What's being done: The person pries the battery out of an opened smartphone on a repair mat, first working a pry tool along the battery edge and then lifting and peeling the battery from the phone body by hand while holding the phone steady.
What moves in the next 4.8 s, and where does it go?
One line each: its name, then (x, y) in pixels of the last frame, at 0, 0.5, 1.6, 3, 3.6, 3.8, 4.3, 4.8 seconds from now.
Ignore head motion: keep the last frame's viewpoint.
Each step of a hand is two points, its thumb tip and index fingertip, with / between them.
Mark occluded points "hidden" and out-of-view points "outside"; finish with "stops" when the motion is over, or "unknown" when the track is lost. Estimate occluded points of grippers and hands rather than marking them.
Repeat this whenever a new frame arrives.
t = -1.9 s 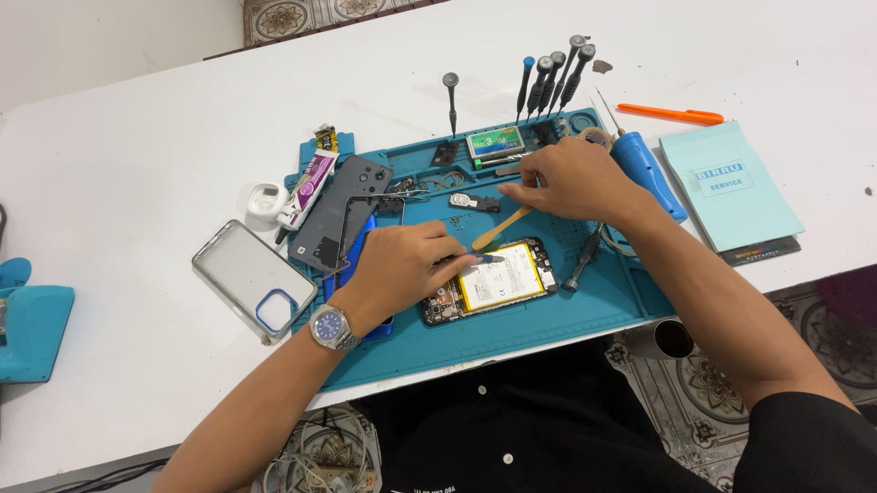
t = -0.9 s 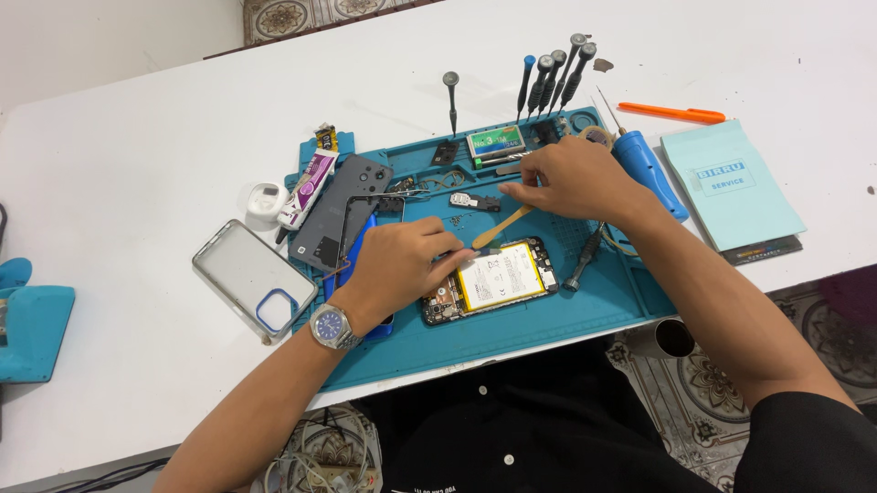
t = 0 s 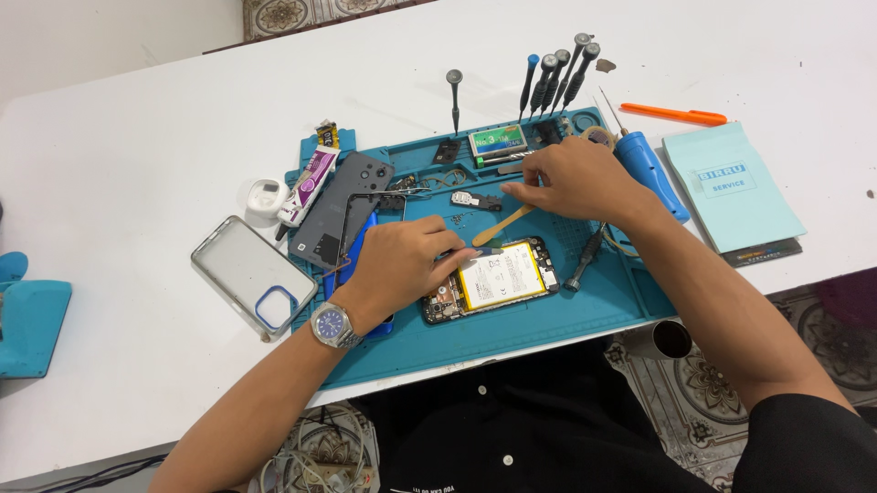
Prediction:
blue metal pry tool: (477, 252) (477, 254) (478, 268) (454, 238) (412, 209) (428, 222) (439, 193) (412, 183)
wooden brush: (511, 219) (511, 220) (510, 226) (509, 213) (485, 260) (484, 252) (485, 254) (501, 245)
left hand: (472, 261)/(456, 255) (474, 262)/(460, 256) (480, 275)/(465, 267) (459, 245)/(439, 243) (427, 203)/(405, 227) (435, 216)/(411, 233) (453, 191)/(426, 183) (433, 185)/(390, 212)
right hand: (509, 196)/(539, 198) (507, 199)/(538, 196) (508, 203)/(537, 202) (507, 190)/(536, 187) (489, 227)/(514, 228) (489, 213)/(514, 215) (486, 214)/(522, 208) (499, 204)/(528, 201)

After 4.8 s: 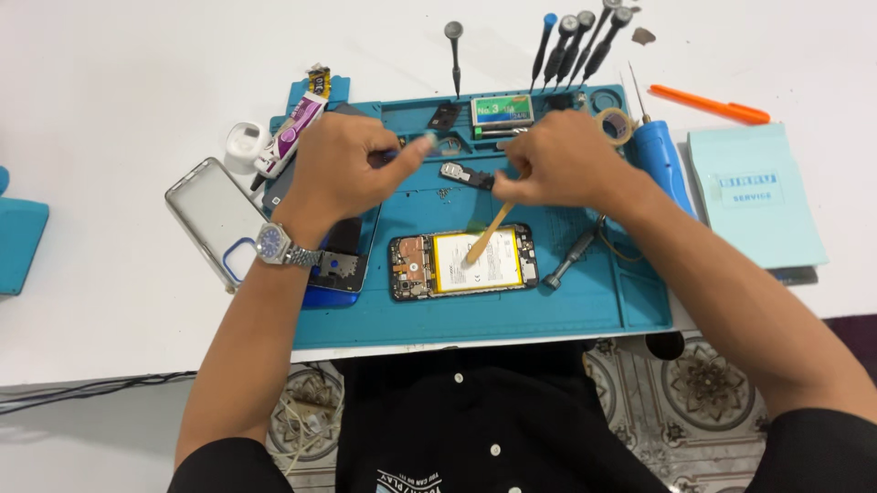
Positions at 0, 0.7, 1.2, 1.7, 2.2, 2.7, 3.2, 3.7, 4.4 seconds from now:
blue metal pry tool: (408, 145) (456, 184) (454, 166) (462, 172) (464, 176) (468, 181) stops
wooden brush: (496, 223) (502, 229) (507, 220) (517, 217) (520, 211) (522, 208) (517, 206) (509, 208) (469, 261)
left hand: (429, 150)/(383, 174) (471, 197)/(440, 202) (473, 175)/(426, 202) (478, 186)/(438, 205) (481, 191)/(439, 208) (484, 198)/(445, 210) stops
right hand: (500, 180)/(532, 180) (511, 184)/(541, 181) (514, 179)/(544, 175) (526, 178)/(554, 171) (529, 174)/(565, 169) (528, 171)/(564, 162) (525, 172)/(561, 166) (519, 171)/(552, 168) (478, 226)/(508, 219)

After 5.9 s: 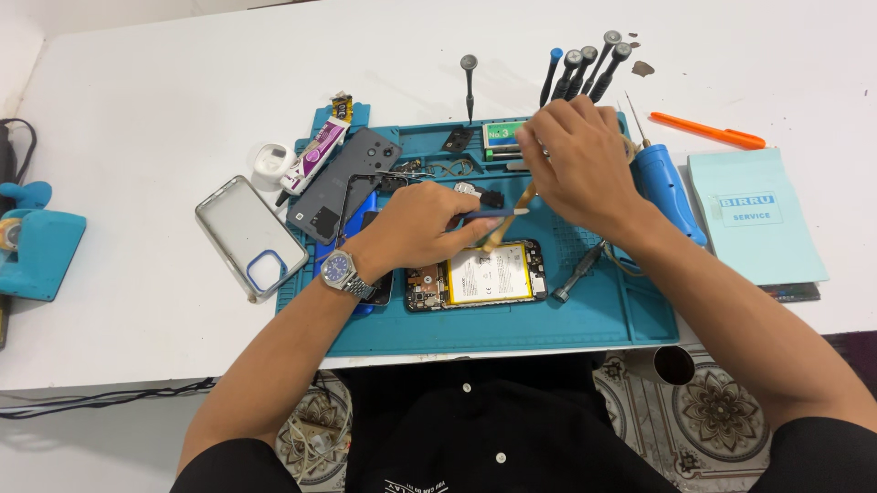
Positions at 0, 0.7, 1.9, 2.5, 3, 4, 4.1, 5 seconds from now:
blue metal pry tool: (482, 214) (492, 197) hidden hidden hidden hidden hidden hidden
wooden brush: (513, 216) (522, 235) (533, 174) stops
left hand: (493, 226)/(478, 227) (493, 221)/(463, 227) (520, 280)/(517, 269) (526, 284)/(525, 270) (528, 281)/(524, 271) (516, 286)/(497, 258) (512, 286)/(495, 260) (494, 270)/(490, 261)
right hand: (521, 136)/(530, 137) (509, 171)/(519, 162) (506, 234)/(503, 224) (518, 228)/(515, 231) (516, 230)/(513, 232) (481, 254)/(470, 234) (477, 260)/(458, 228) (477, 285)/(419, 297)

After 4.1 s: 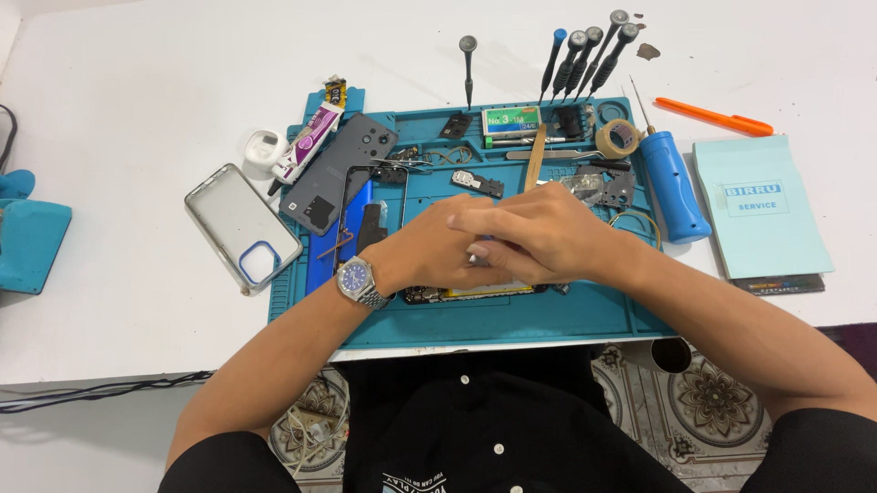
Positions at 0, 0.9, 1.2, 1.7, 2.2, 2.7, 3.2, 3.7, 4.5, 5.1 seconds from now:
blue metal pry tool: hidden hidden hidden hidden (465, 280) (465, 286) (453, 294) (475, 263) (511, 227) (573, 221)
left hand: (511, 276)/(493, 251) (492, 260)/(488, 251) (495, 264)/(489, 251) (498, 252)/(490, 245) (495, 269)/(488, 248) (495, 264)/(488, 245) (495, 267)/(494, 246) (495, 277)/(495, 245) (566, 303)/(543, 279) (562, 298)/(552, 268)
right hand: (476, 251)/(456, 219) (476, 276)/(417, 289) (479, 281)/(421, 294) (456, 296)/(420, 276) (462, 306)/(457, 272) (463, 310)/(466, 281) (461, 323)/(466, 288) (474, 267)/(489, 260) (503, 239)/(521, 233) (558, 216)/(544, 201)

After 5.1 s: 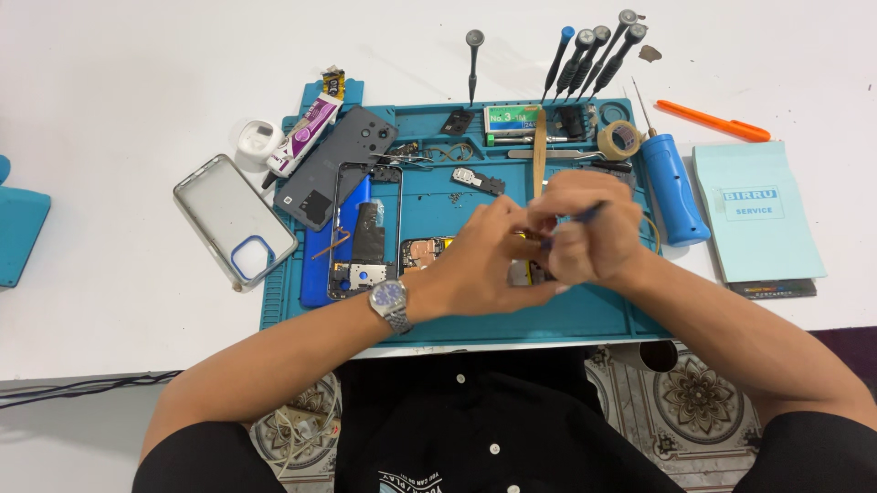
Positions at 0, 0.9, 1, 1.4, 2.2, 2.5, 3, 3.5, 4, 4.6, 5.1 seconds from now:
blue metal pry tool: (575, 222) (545, 182) (535, 190) (504, 192) (534, 198) (525, 201) (596, 244) (549, 231) (520, 212) (625, 302) (622, 309)
gray metal screwdriver: (534, 237) (511, 208) (496, 186) (484, 178) hidden hidden (550, 224) (528, 223) (539, 226) (553, 231) (553, 231)
left hand: (560, 298)/(549, 267) (488, 173)/(478, 202) (477, 163)/(472, 195) (458, 152)/(460, 182) (508, 200)/(503, 214) (495, 221)/(522, 199) (539, 242)/(528, 223) (533, 249)/(531, 224) (530, 246)/(524, 227) (527, 311)/(538, 271) (523, 306)/(533, 273)
right hand: (562, 216)/(546, 201) (523, 175)/(522, 173) (506, 186)/(515, 172) (480, 198)/(492, 183) (528, 195)/(521, 216) (511, 215)/(507, 218) (571, 243)/(569, 248) (534, 256)/(538, 247) (511, 232)/(523, 220) (606, 295)/(597, 290) (601, 301)/(592, 297)

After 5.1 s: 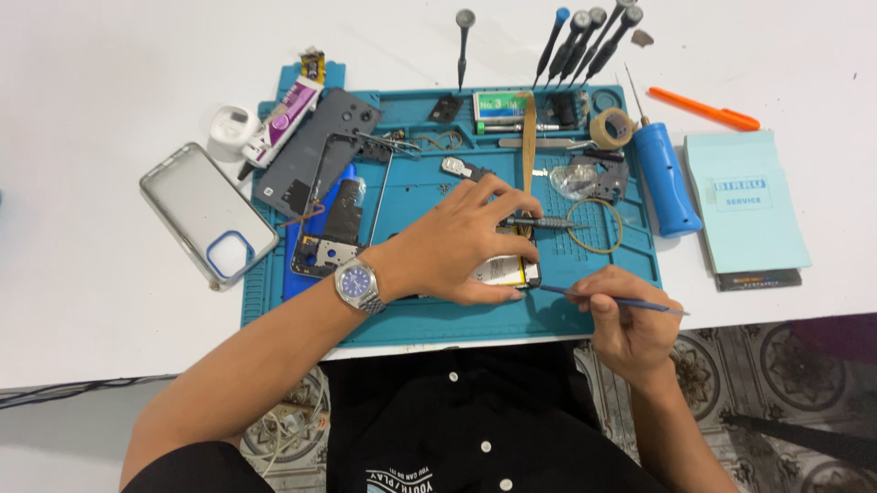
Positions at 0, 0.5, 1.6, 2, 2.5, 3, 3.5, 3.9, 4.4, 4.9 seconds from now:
blue metal pry tool: (611, 300) (609, 296) (607, 291) (610, 291) (603, 270) (579, 333) (583, 347) (598, 338) (605, 337) (616, 329)
right hand: (591, 292)/(582, 288) (589, 293)/(581, 287) (586, 292)/(581, 282) (592, 293)/(584, 281) (592, 263)/(582, 268) (546, 337)/(560, 307) (554, 325)/(569, 328) (579, 319)/(580, 319) (584, 305)/(585, 316) (602, 290)/(589, 307)

